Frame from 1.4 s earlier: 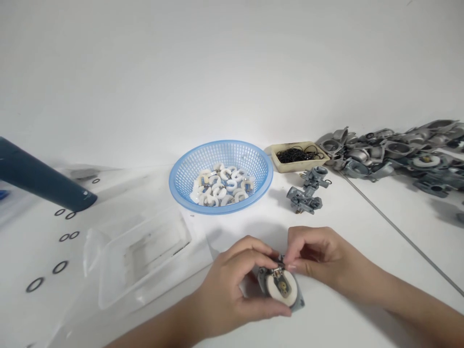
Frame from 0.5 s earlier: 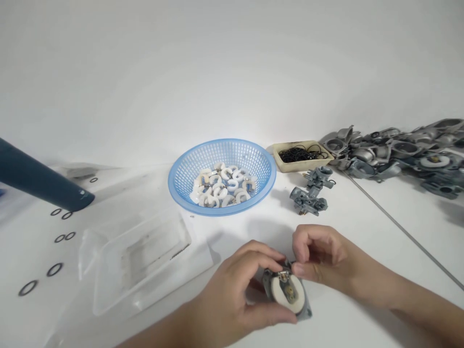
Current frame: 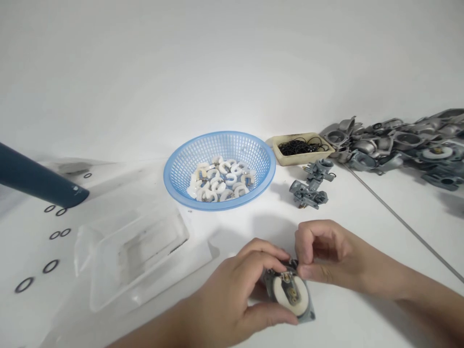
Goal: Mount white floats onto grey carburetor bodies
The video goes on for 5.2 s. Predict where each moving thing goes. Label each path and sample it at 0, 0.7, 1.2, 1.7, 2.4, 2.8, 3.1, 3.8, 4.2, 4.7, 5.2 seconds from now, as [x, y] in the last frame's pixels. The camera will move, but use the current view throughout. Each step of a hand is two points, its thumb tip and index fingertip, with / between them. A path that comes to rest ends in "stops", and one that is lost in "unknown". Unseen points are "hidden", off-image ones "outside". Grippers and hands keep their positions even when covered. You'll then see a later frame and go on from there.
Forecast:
left hand: [301, 334]/[288, 277] [302, 332]/[289, 275] outside/[292, 279] outside/[292, 280] [309, 343]/[291, 279] [305, 335]/[286, 274] [306, 338]/[287, 278] [314, 344]/[290, 275] outside/[290, 276] outside/[292, 277] outside/[281, 283]
right hand: [301, 284]/[310, 267] [299, 286]/[318, 268] [299, 282]/[316, 269] [300, 287]/[316, 270] [305, 278]/[304, 267] [300, 278]/[307, 275] [300, 274]/[306, 274] [292, 271]/[308, 281] [290, 272]/[310, 283] [294, 272]/[297, 278] [296, 276]/[294, 277]

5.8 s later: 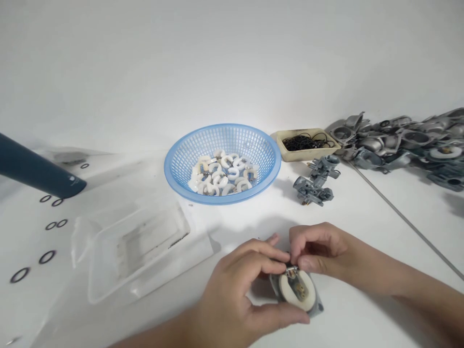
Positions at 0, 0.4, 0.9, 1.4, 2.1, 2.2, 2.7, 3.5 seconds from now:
grey carburetor body with white float: [297, 289] [293, 289] [296, 294] [300, 300] [302, 301] [303, 301] [317, 330] outside
left hand: [319, 332]/[292, 277] [319, 343]/[293, 276] [316, 340]/[292, 274] [311, 339]/[288, 276] [307, 336]/[291, 276] [307, 336]/[290, 273] outside/[291, 270] outside/[278, 261]
right hand: [297, 268]/[295, 269] [299, 267]/[296, 271] [295, 267]/[295, 270] [293, 259]/[298, 269] [295, 266]/[297, 270] [295, 263]/[297, 269] [298, 232]/[290, 245] [282, 325]/[278, 262]

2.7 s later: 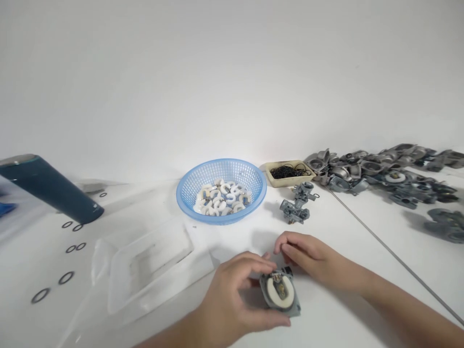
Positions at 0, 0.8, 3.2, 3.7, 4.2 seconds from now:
grey carburetor body with white float: [280, 291] [296, 333] [439, 225] stops
left hand: [293, 337]/[276, 274] [298, 337]/[267, 269] unknown
right hand: [280, 242]/[278, 258] [274, 330]/[269, 273] [397, 253]/[446, 259] [366, 267]/[405, 264] [304, 275]/[319, 249]

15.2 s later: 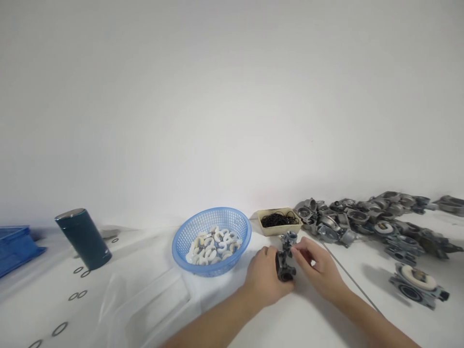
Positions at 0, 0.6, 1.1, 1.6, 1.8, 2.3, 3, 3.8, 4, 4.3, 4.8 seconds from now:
grey carburetor body: [284, 266] [240, 325] [246, 327] [244, 326] [246, 327] [244, 325] [245, 325] [238, 316] stops
left hand: [292, 286]/[281, 262] outside/[247, 302] outside/[242, 304] outside/[240, 308] outside/[239, 308] outside/[239, 310] outside/[239, 310] outside/[235, 292] outside/[236, 299] outside/[236, 300] [242, 347]/[233, 300]
right hand: [294, 247]/[295, 257] [274, 270]/[280, 281] [244, 279]/[246, 289] [248, 277]/[260, 292] [246, 284]/[260, 297] [243, 286]/[257, 301] [243, 285]/[253, 302] [244, 295]/[252, 310] [248, 284]/[257, 299] [248, 285]/[259, 301] [246, 284]/[255, 299]

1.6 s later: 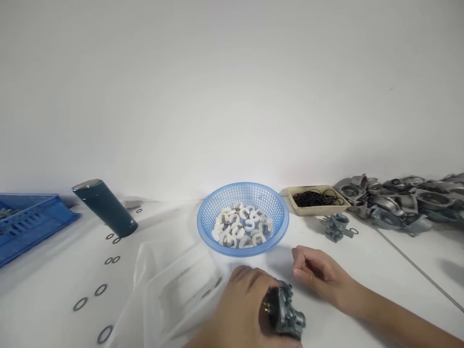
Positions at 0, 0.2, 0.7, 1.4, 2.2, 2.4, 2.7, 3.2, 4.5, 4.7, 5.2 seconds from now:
grey carburetor body: [283, 310] [285, 311] [283, 309] [284, 310] [278, 302] [278, 301] [278, 303] [277, 301] [280, 304] [278, 307] [274, 302]
left hand: outside/[279, 293] outside/[277, 292] outside/[277, 295] outside/[278, 295] [290, 341]/[272, 276] [291, 344]/[275, 285] [290, 342]/[275, 285] [288, 337]/[271, 285] [297, 346]/[274, 289] [292, 347]/[274, 291] [285, 337]/[275, 284]
right hand: [294, 266]/[304, 280] [292, 274]/[306, 288] [290, 278]/[303, 291] [289, 276]/[298, 292] [290, 286]/[298, 301] [294, 273]/[302, 289] [294, 275]/[305, 291] [293, 274]/[301, 290] [289, 273]/[290, 288] [285, 284]/[289, 301] [286, 281]/[292, 297]

